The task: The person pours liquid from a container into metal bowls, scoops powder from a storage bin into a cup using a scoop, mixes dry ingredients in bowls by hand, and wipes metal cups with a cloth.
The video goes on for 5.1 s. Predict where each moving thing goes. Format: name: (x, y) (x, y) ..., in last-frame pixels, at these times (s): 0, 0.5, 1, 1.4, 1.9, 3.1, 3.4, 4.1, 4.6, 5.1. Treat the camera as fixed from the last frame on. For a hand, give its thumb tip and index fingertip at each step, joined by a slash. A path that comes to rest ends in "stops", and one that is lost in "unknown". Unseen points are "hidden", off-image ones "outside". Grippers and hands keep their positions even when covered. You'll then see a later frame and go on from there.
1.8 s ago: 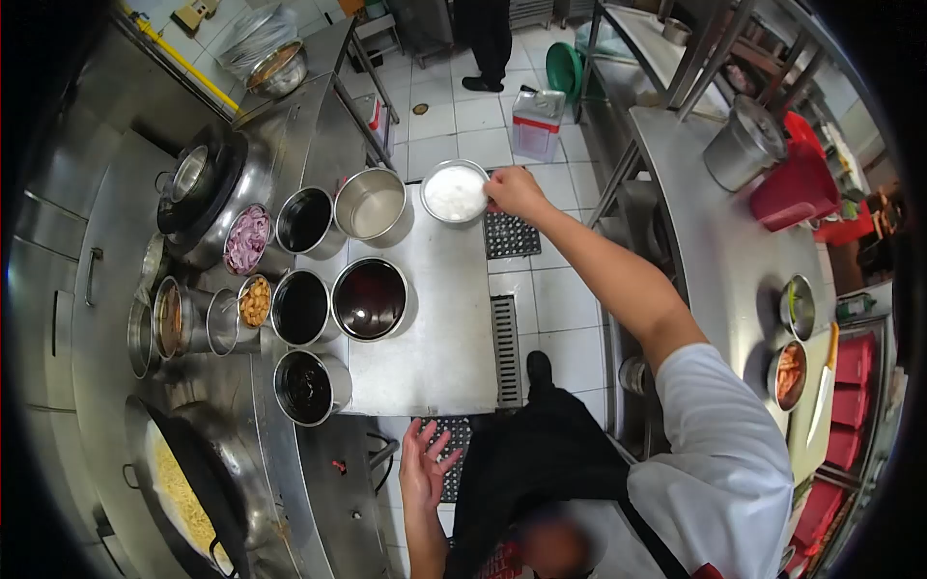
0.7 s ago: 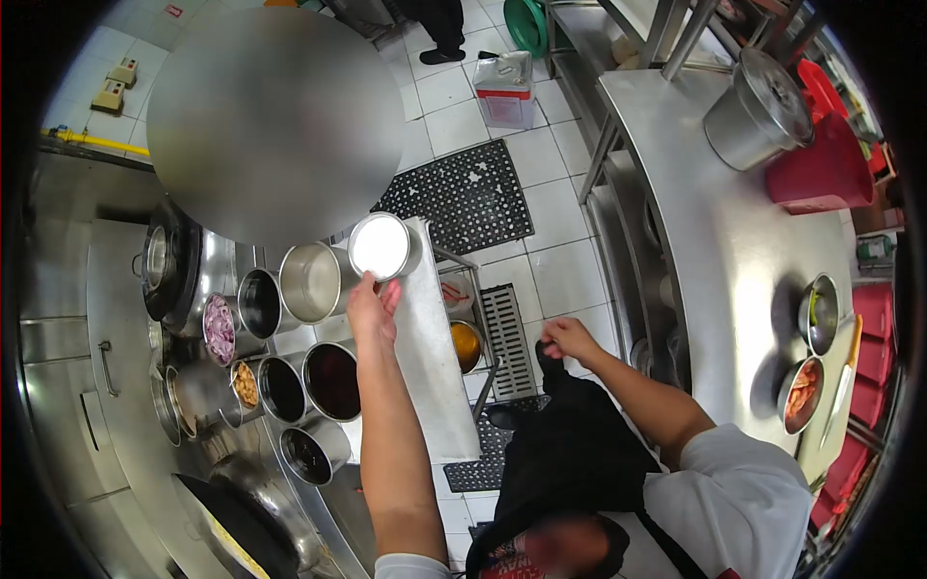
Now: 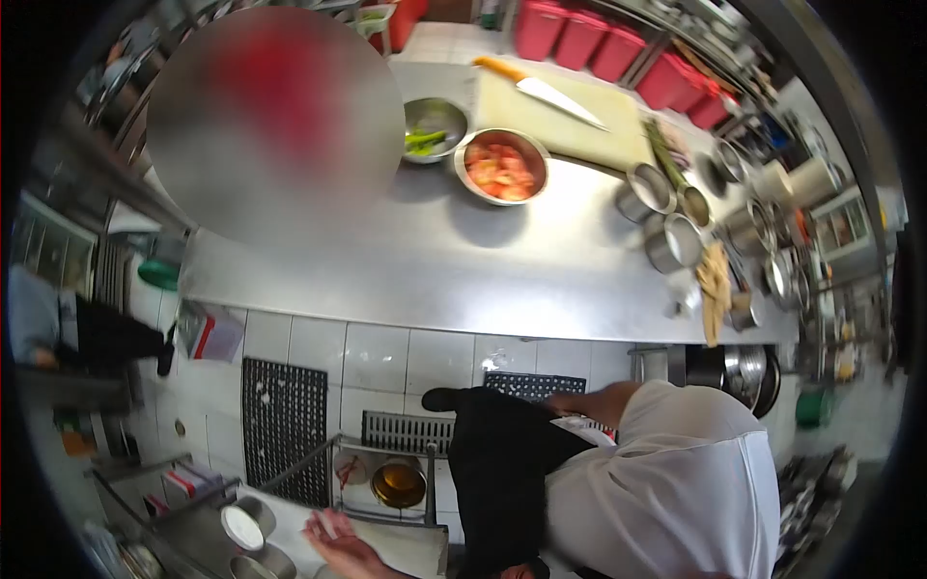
straight-sided steel pot: (744, 311) (744, 311) (759, 312) (691, 342) (682, 311) (659, 322) (691, 326) (633, 327) (622, 432) (666, 465)
tan cloth: (713, 287) (713, 287) (713, 287) (713, 287) (768, 290) (716, 315) (714, 319) (728, 298) stops
crumpled white paper towel: (684, 301) (684, 301) (684, 301) (684, 301) (684, 301) (684, 301) (689, 304) (701, 310) hidden hidden
left hand: (303, 532)/(308, 517) (612, 429)/(606, 410) (735, 347)/(724, 333) (712, 320)/(700, 317) (698, 293)/(679, 280) (681, 350)/(684, 343) (707, 334)/(705, 330) (645, 337)/(633, 309) (654, 399)/(651, 404) (706, 436)/(696, 446)
right hand: (534, 411)/(544, 409) (692, 363)/(699, 339) (775, 315)/(768, 306) (743, 318)/(735, 299) (778, 306)/(781, 288) (728, 347)/(731, 323) (722, 300)/(704, 299) (702, 324)/(699, 310) (626, 446)/(620, 443) (674, 480)/(673, 473)

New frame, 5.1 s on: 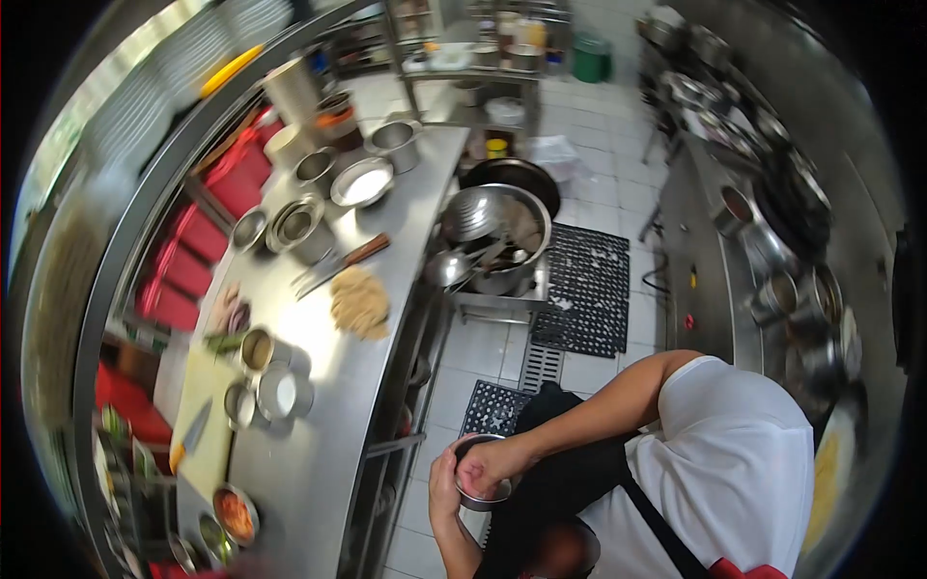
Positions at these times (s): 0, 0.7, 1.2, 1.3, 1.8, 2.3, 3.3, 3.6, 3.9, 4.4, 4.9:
straight-sided steel pot: (482, 475) (616, 242) (640, 140) (644, 121) (627, 79) (604, 59) outside (565, 6) (571, 6) (582, 12) (585, 16)
left hand: (448, 447)/(473, 438) (602, 216)/(612, 229) (634, 123)/(644, 141) (643, 108)/(648, 126) (625, 72)/(628, 81) (601, 57)/(605, 61) outside outside outside outside outside
right hand: (484, 497)/(476, 494) (630, 243)/(621, 242) (627, 147)/(620, 146) (634, 138)/(625, 137) (623, 86)/(618, 85) (627, 38)/(623, 34) (584, 7)/(583, 8) (570, 6)/(568, 8) (574, 6)/(572, 7) (580, 10)/(582, 15) (585, 15)/(584, 18)

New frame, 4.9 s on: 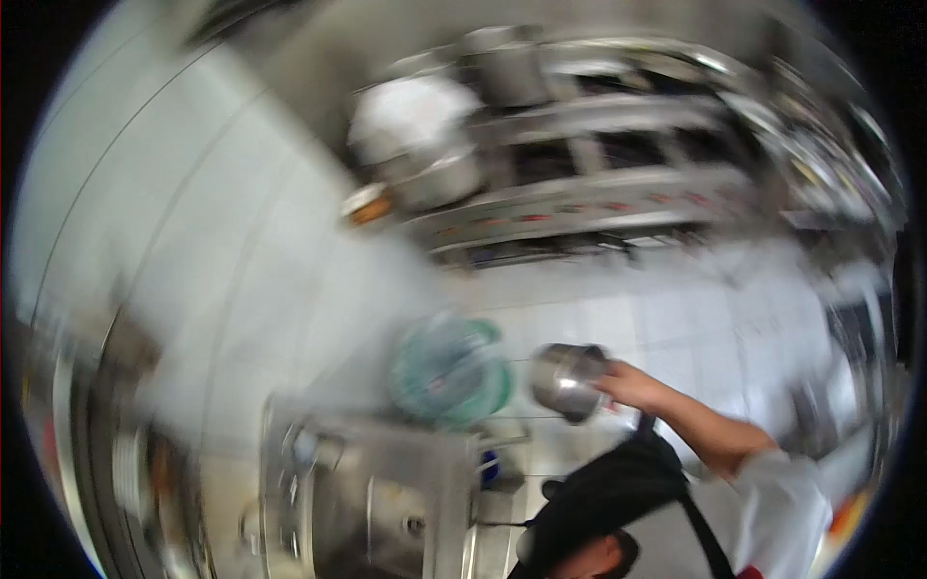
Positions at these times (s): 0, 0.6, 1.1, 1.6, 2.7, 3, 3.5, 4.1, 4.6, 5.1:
straight-sided steel pot: (569, 382) (795, 295) (854, 382) (886, 343) hidden hidden hidden hidden hidden hidden
small empty steel pot: outside (667, 309) (815, 254) (850, 235) hidden hidden hidden hidden hidden hidden
left hand: (151, 529)/(116, 524) (677, 269)/(658, 272) (824, 247)/(819, 261) (854, 222)/(850, 233) unknown
right hand: (597, 384)/(594, 388) (798, 316)/(790, 326) (843, 402)/(838, 405) (878, 359)/(874, 360) unknown

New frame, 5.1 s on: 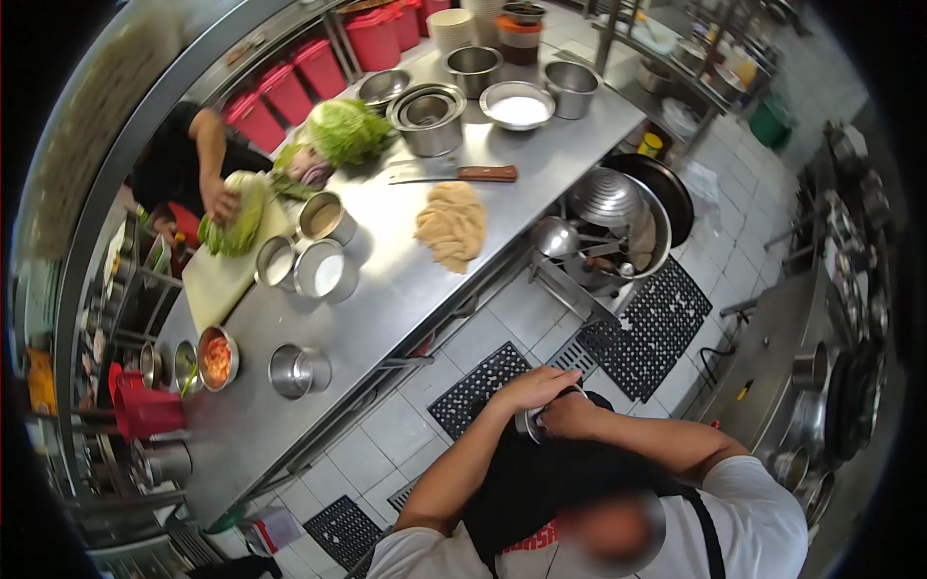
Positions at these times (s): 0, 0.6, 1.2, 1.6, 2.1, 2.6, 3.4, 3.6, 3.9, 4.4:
straight-sided steel pot: (545, 417) (619, 384) (559, 377) (381, 333) (354, 328) stops
crumpled white paper towel: hidden (722, 361) (564, 368) (458, 336) hidden hidden hidden hidden hidden (322, 395)
yellow and green seasoning can: hidden hidden hidden hidden (326, 406) (304, 391) (317, 424) (321, 434) (328, 449) (407, 466)
round yellow plastic lid: hidden hidden hidden hidden hidden hidden hidden hidden (344, 438) (394, 453)
left hand: (572, 373)/(568, 383) (624, 356)/(612, 365) (557, 405)/(556, 401) (385, 360)/(369, 354) (417, 416)/(420, 410) (315, 382)/(304, 380) (309, 373)/(289, 371) (315, 380)/(293, 384) (345, 429)/(316, 446) (395, 477)/(357, 468)
right hand: (541, 426)/(540, 423) (648, 401)/(648, 397) (542, 337)/(524, 347) (465, 299)/(457, 298) (494, 324)/(494, 311) (557, 379)/(562, 367) (494, 414)/(493, 395) (401, 409)/(400, 396) (382, 397)/(390, 393) (427, 413)/(421, 433)

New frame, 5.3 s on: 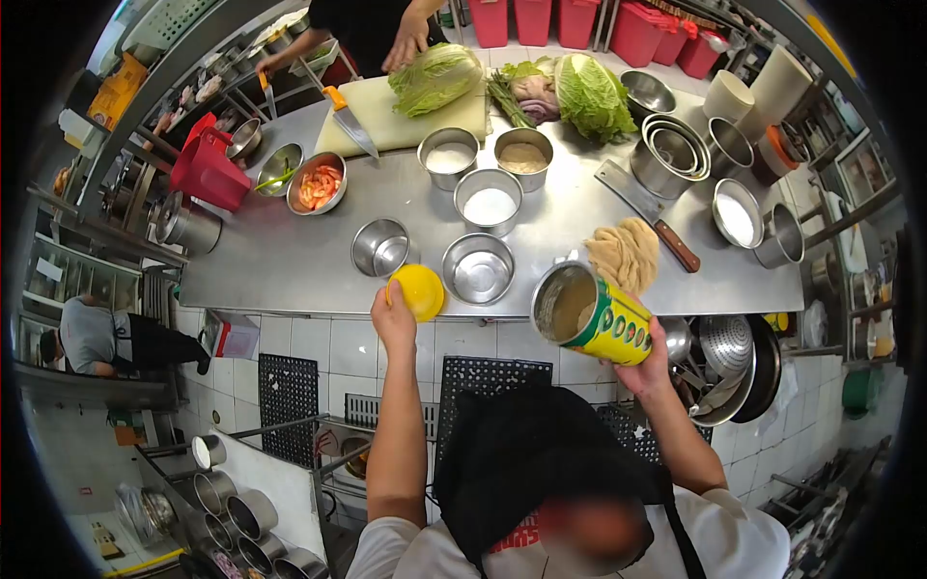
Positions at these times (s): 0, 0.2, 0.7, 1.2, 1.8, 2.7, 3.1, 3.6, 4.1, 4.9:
yellow and green seasoning can: (591, 314) (579, 286) (553, 280) (465, 258) (435, 256) (564, 267) (565, 349) (436, 427) (422, 470) (367, 496)
round yellow plastic lid: (417, 292) (417, 271) (426, 273) (426, 273) (426, 273) (433, 275) (408, 349) (388, 446) (416, 494) (364, 499)
left hand: (392, 284)/(402, 289) (393, 260)/(386, 268) (459, 281)/(455, 268) (456, 268)/(459, 253) (448, 267)/(450, 255) (441, 298)/(419, 257) (403, 339)/(395, 337) (404, 453)/(381, 434) (425, 494)/(391, 479) (372, 486)/(360, 501)
right hand: (657, 316)/(625, 296) (648, 293)/(623, 273) (603, 282)/(611, 255) (481, 280)/(491, 219) (466, 272)/(465, 209) (615, 267)/(616, 239) (629, 324)/(581, 296) (480, 383)/(457, 370) (442, 439)/(438, 434) (522, 407)/(528, 398)

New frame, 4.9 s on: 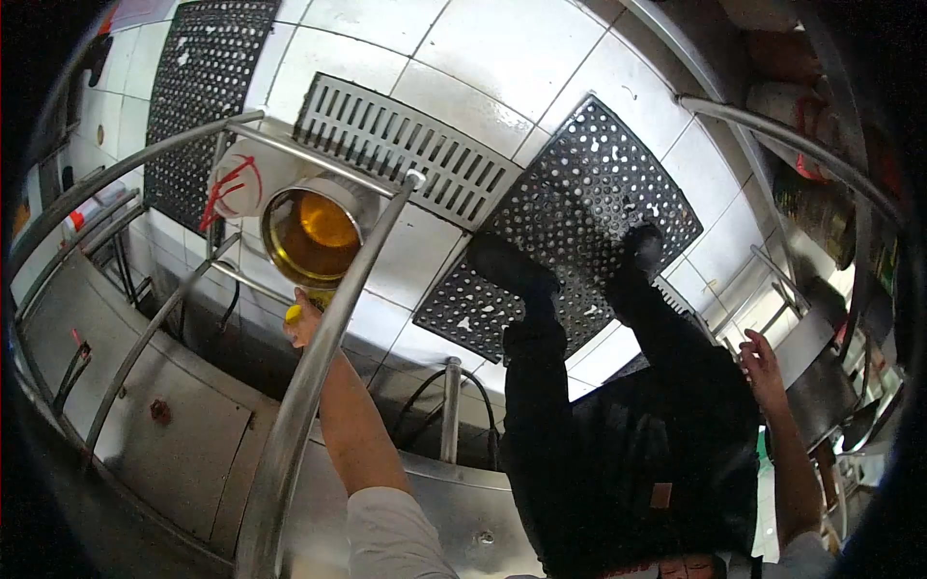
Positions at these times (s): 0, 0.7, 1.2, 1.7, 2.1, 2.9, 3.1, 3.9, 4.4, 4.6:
yellow and green seasoning can: (300, 308) (333, 329) stops
round yellow plastic lid: (293, 313) (333, 329) stops
left hand: (313, 290)/(284, 313) (514, 409)/(510, 391) unknown
right hand: (744, 352)/(745, 332) (769, 454)/(774, 427) unknown

